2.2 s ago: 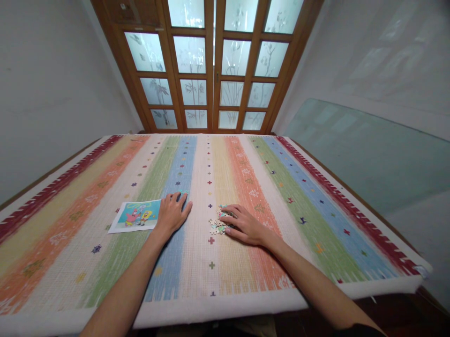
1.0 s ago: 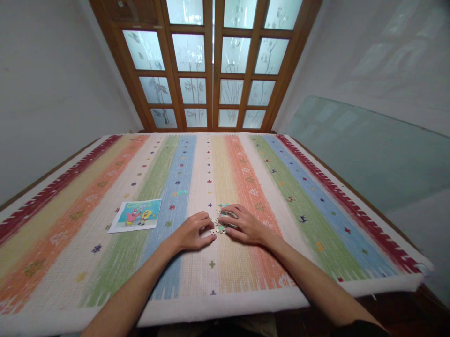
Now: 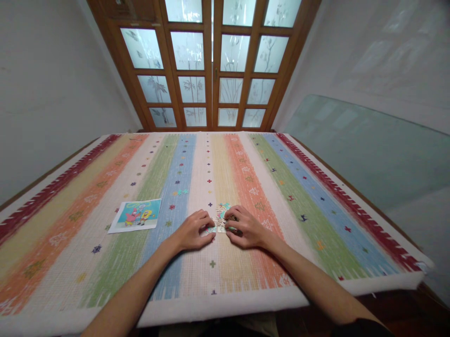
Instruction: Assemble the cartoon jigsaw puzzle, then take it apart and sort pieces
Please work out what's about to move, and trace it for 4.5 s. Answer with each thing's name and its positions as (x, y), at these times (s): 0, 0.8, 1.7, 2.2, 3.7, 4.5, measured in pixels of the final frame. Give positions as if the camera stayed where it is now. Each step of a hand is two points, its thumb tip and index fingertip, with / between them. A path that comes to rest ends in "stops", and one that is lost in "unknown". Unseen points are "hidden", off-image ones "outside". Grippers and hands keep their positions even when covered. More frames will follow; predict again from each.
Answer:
whitish puzzle piece: hidden (218, 220) (199, 203) (191, 195) stops
left hand: (213, 234)/(213, 231) (218, 223)/(217, 229) (196, 204)/(196, 199) (191, 202)/(193, 196) (217, 225)/(219, 215) (211, 218)/(211, 223)
right hand: (229, 232)/(228, 233) (227, 224)/(225, 226) (225, 233)/(228, 236) (228, 227)/(228, 231) (226, 228)/(223, 224) (225, 226)/(221, 217)

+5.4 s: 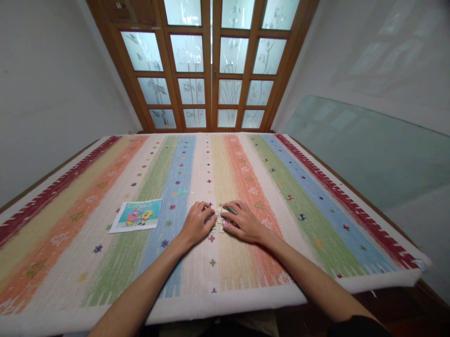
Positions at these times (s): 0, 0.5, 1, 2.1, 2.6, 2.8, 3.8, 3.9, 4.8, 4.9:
pile of colorful puzzle pieces: (219, 222) (219, 222) (224, 223) (228, 224) stops
teal puzzle piece: hidden hidden (215, 214) (173, 197) (174, 195) stops
left hand: (215, 216)/(216, 216) (216, 216)/(216, 215) (214, 214)/(215, 214) (172, 202)/(174, 201) (173, 201)/(175, 196) (179, 201)/(181, 197) (221, 220)/(225, 216) (220, 221)/(225, 216) (218, 219)/(224, 213) (219, 220)/(224, 211)
right hand: (224, 226)/(220, 217) (223, 227)/(219, 216) (227, 214)/(225, 209) (232, 211)/(231, 210) (233, 209)/(231, 208) (233, 208)/(232, 209) (232, 208)/(230, 208) (234, 206)/(230, 205) (232, 207)/(232, 211) (230, 212)/(229, 215)

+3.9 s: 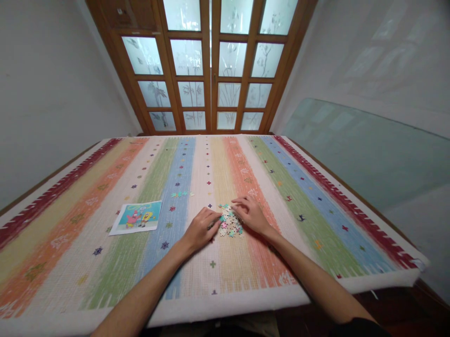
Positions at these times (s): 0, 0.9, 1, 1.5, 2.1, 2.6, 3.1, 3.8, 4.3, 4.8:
turquoise puzzle piece: hidden (221, 213) (222, 212) (207, 208) (172, 202) stops
left hand: (220, 222)/(225, 218) (218, 220)/(224, 215) (219, 221)/(224, 213) (208, 212)/(208, 210) (174, 203)/(171, 205) (183, 204)/(183, 201) (218, 223)/(220, 223) (218, 220)/(221, 220) (225, 213)/(229, 214) (224, 212)/(227, 214)
right hand: (234, 207)/(230, 206) (232, 209)/(231, 213) (230, 213)/(229, 217) (230, 212)/(229, 216) (233, 209)/(232, 214) (228, 217)/(227, 216) (229, 215)/(226, 210) (229, 213)/(226, 212) (237, 209)/(231, 211) (244, 209)/(239, 213)

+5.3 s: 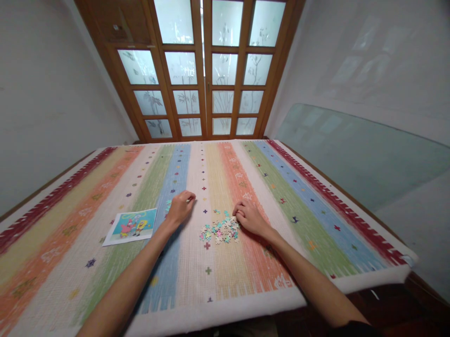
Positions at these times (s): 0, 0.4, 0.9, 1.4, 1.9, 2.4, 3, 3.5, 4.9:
teal puzzle piece: hidden hidden (235, 217) (235, 218) (228, 226) (185, 205) (173, 207) stops
left hand: (193, 200)/(196, 202) (192, 213)/(197, 208) (191, 210)/(194, 204) (203, 218)/(205, 213) (228, 232)/(231, 225) (183, 211)/(188, 210) (173, 216)/(178, 213) (173, 214)/(178, 211) (234, 229)/(233, 225)
right hand: (239, 214)/(234, 218) (238, 215)/(234, 218) (238, 218)/(235, 221) (236, 220)/(237, 219) (230, 228)/(231, 226) (230, 218)/(232, 218) (233, 214)/(235, 216) (236, 213)/(236, 215) (234, 228)/(239, 222)

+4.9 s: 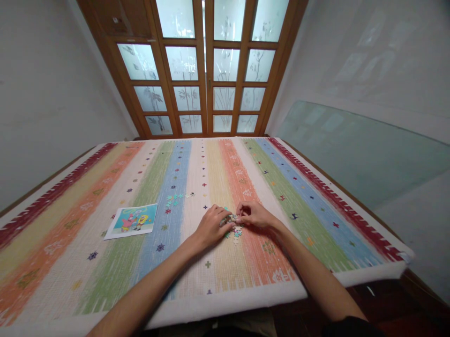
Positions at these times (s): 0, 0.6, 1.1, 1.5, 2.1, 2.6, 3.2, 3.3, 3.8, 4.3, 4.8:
aqua puzzle piece: (234, 217) (232, 216) (201, 208) (181, 204) (177, 203) (180, 202) stops
pale green puzzle piece: hidden hidden hidden hidden hidden (235, 223) (234, 221) (233, 221) (230, 222) (188, 202) (186, 201)
left hand: (234, 224)/(233, 220) (230, 220)/(232, 217) (200, 211)/(202, 213) (178, 209)/(183, 208) (176, 209)/(180, 208) (177, 211)/(183, 207) (201, 216)/(206, 211) (210, 220)/(215, 212) (227, 227)/(225, 226) (188, 202)/(186, 204) (186, 203)/(185, 205)
right hand: (234, 223)/(239, 218) (233, 219)/(236, 216) (231, 218)/(233, 219) (231, 217)/(233, 218) (235, 214)/(235, 215) (239, 226)/(236, 222) (236, 223)/(239, 225) (234, 222)/(238, 224) (232, 225)/(233, 227) (233, 220)/(235, 221) (241, 229)/(236, 224)

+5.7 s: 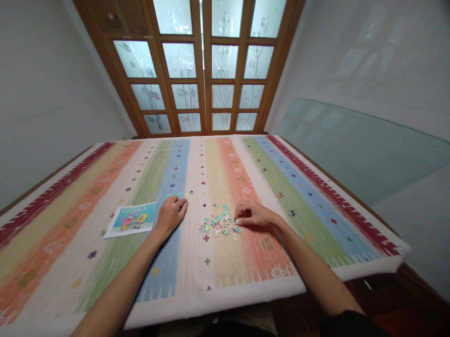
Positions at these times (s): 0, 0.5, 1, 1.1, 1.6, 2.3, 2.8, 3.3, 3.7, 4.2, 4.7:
light aqua puzzle piece: (236, 222) (236, 216) (232, 216) (230, 217) (202, 203) (193, 201) stops
pastel puzzle piece: hidden hidden hidden hidden hidden (237, 219) (236, 222) (229, 224) (197, 207) (191, 207) hidden
left hand: (186, 203)/(187, 204) (210, 215)/(213, 213) (231, 225)/(230, 220) (233, 225)/(232, 221) (201, 204)/(201, 208) (194, 202)/(194, 204) (207, 210)/(208, 208) (226, 226)/(226, 229) (197, 209)/(197, 215) (192, 209)/(194, 213) (201, 213)/(202, 216)
right hand: (237, 225)/(237, 223) (237, 218)/(237, 219) (234, 216)/(233, 215) (232, 218)/(232, 217) (231, 209)/(233, 214) (240, 221)/(238, 218) (239, 224)/(239, 221) (232, 228)/(234, 226) (231, 221)/(234, 222) (233, 218)/(236, 220) (230, 223)/(225, 219)

